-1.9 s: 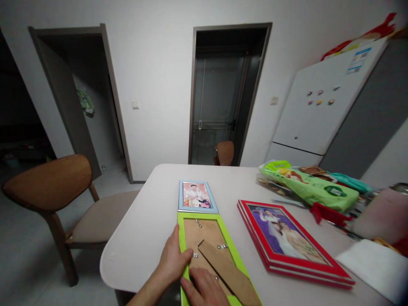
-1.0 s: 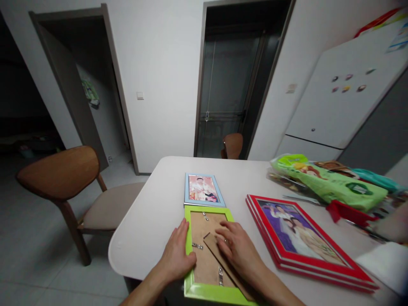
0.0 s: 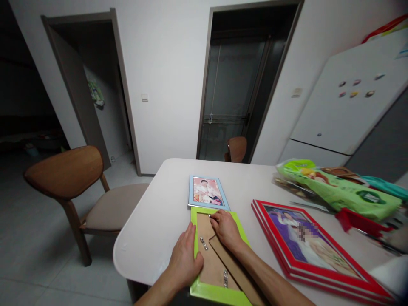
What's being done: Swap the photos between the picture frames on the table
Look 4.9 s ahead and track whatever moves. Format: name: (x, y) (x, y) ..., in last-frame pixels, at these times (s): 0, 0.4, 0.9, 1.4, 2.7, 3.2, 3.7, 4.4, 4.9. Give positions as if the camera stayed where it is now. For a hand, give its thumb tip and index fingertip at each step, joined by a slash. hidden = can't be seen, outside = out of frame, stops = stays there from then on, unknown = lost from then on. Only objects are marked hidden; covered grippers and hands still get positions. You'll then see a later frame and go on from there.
lime green picture frame: (218, 252) (223, 252) (220, 252) (228, 257) (234, 252) (233, 251) (229, 256) stops
larger brown backing board with stand: (217, 252) (223, 254) (223, 253) (219, 247) (160, 244) stops
photo of girl in yellow dress: hidden hidden hidden hidden (232, 250) (216, 226) (193, 248) (193, 227) (240, 257)
left hand: (196, 255)/(193, 226) (196, 253)/(193, 224) (196, 253)/(193, 225) (199, 228)/(197, 228) (172, 233)/(169, 220) (223, 235)/(214, 205) (171, 245)/(172, 224) (195, 258)/(200, 230) (213, 259)/(205, 234)
right hand: (212, 218)/(208, 219) (225, 256)/(211, 245) (225, 262)/(218, 245) (226, 249)/(218, 232) (250, 237)/(244, 221) (244, 231)/(247, 214) (250, 241)/(247, 231) (208, 224)/(200, 218) (249, 237)/(238, 222)

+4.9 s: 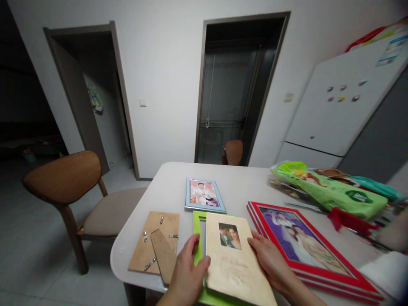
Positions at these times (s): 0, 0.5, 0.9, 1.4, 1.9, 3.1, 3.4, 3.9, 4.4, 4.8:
larger brown backing board with stand: (156, 243) (156, 243) (156, 243) (153, 249) (222, 252) (219, 245) (216, 244) (217, 247) (215, 245) (222, 246)
photo of girl in yellow dress: (235, 257) (227, 253) (225, 255) (225, 255) hidden hidden hidden hidden hidden hidden
left hand: (208, 259)/(201, 235) (213, 287)/(210, 254) (195, 286)/(194, 250) (146, 283)/(151, 251) (224, 299)/(219, 261) outside/(215, 271) outside/(216, 272) outside/(213, 279) outside/(213, 279) outside/(212, 280)
right hand: (243, 237)/(233, 224) (236, 233)/(228, 229) (229, 237)/(232, 232) (169, 280)/(163, 246) (253, 287)/(239, 262) (214, 246)/(206, 244) (208, 249)/(203, 253) (211, 217)/(211, 221) (224, 258)/(215, 260) (247, 282)/(232, 263)

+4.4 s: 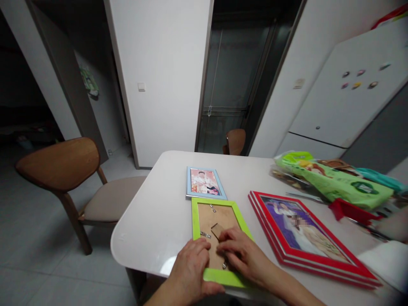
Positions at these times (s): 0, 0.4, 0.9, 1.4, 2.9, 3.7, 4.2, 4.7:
lime green picture frame: (221, 238) (223, 238) (258, 228) (317, 223) (304, 229) stops
larger brown backing board with stand: (219, 235) (221, 235) (253, 219) hidden hidden hidden hidden hidden
photo of girl in yellow dress: hidden hidden hidden (318, 221) (304, 227) stops
light blue picture frame: (205, 183) (205, 183) (205, 183) (205, 183) (210, 241) (212, 231) stops
pink photo of person in white: (205, 182) (205, 182) (205, 182) (205, 182) (209, 236) hidden hidden hidden
right hand: (225, 245)/(216, 247) (248, 268)/(233, 251) (248, 235)/(229, 237) (336, 220)/(329, 212) (252, 232)/(247, 220) (221, 249)/(213, 233) (213, 248)/(208, 250) (199, 223)/(195, 223)

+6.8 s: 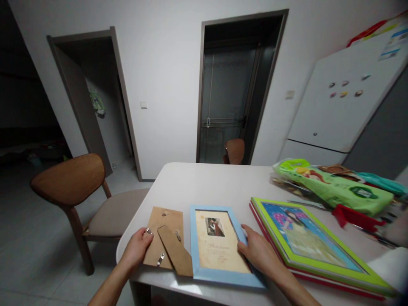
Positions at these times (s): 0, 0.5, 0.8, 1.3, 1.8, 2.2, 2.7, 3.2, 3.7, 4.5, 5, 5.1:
light blue picture frame: (221, 243) (220, 239) (219, 241) (222, 241) (222, 247) (217, 245) (217, 245) (217, 245) (217, 245) (217, 240) (216, 235) (215, 232)
pink photo of person in white: (219, 241) (217, 233) (217, 234) (200, 229) (191, 242) (189, 239) (223, 233) (222, 242) (219, 240) (218, 240) (217, 234) (217, 232)
left hand: (154, 233)/(155, 231) (241, 256)/(225, 226) (234, 252)/(217, 223) (191, 224)/(190, 202) (169, 244)/(172, 228) (196, 269)/(197, 235) (205, 240)/(200, 223) (212, 270)/(211, 247) (217, 260)/(215, 244) (218, 269)/(215, 257) (216, 260)/(218, 250) (214, 254)/(218, 250)
right hand: (244, 240)/(241, 225) (240, 231)/(242, 214) (237, 233)/(234, 217) (240, 235)/(238, 223) (240, 240)/(240, 228) (201, 230)/(196, 221) (231, 224)/(228, 211) (233, 229)/(228, 221) (227, 247)/(224, 229) (234, 274)/(225, 246) (236, 256)/(229, 245) (235, 257)/(229, 243)

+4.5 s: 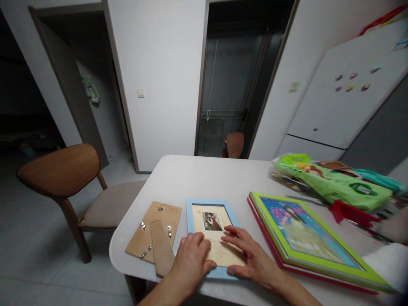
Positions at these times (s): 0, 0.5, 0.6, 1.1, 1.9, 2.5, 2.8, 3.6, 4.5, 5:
light blue picture frame: (214, 236) (213, 231) (213, 228) (214, 228) (209, 222) (212, 226) (212, 226) (209, 224) (213, 230) (213, 232)
smaller brown backing board with stand: (155, 233) (155, 233) (155, 233) (155, 233) (155, 233) (153, 230) (152, 234) (208, 224) (212, 228) (212, 228)
pink photo of person in white: (214, 234) (213, 228) (213, 226) (214, 225) (209, 219) (210, 222) (214, 224) hidden hidden hidden
left hand: (213, 263)/(211, 251) (212, 255)/(214, 244) (210, 248)/(214, 245) (212, 252)/(208, 239) (209, 245)/(203, 224) (178, 244)/(179, 225) (141, 272)/(141, 240) (205, 247)/(207, 243) (215, 275)/(209, 252) (214, 274)/(209, 252)
right hand: (229, 268)/(221, 240) (232, 250)/(226, 239) (232, 251)/(226, 237) (230, 251)/(225, 235) (230, 239)/(226, 220) (203, 233)/(204, 232) (153, 268)/(155, 235) (231, 239)/(220, 229) (225, 226)/(220, 223) (229, 219)/(224, 219)

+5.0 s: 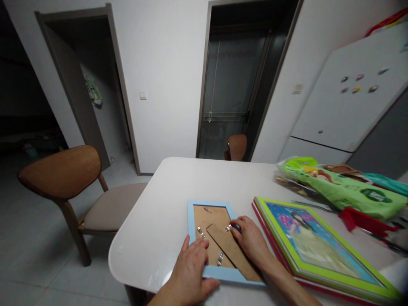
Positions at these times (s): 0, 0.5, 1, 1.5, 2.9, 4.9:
lime green picture frame: (310, 239) (310, 239) (310, 239) (310, 239) (310, 239) (214, 205)
light blue picture frame: (217, 241) (219, 242) (217, 243) (215, 243) (214, 216) (213, 185)
smaller brown backing board with stand: (217, 238) (218, 240) (215, 239) (214, 239) (214, 214) hidden
stack of red picture frames: (303, 281) (303, 281) (303, 281) (303, 281) (303, 281) (218, 207)
left hand: (218, 287)/(212, 262) (219, 289)/(212, 264) (216, 293)/(211, 267) (217, 293)/(211, 269) (215, 254)/(206, 253) unknown
right hand: (233, 227)/(228, 225) (235, 232)/(233, 238) (200, 232)/(198, 238) (205, 239)/(201, 242) (234, 214)/(224, 215) (232, 182)/(237, 175)

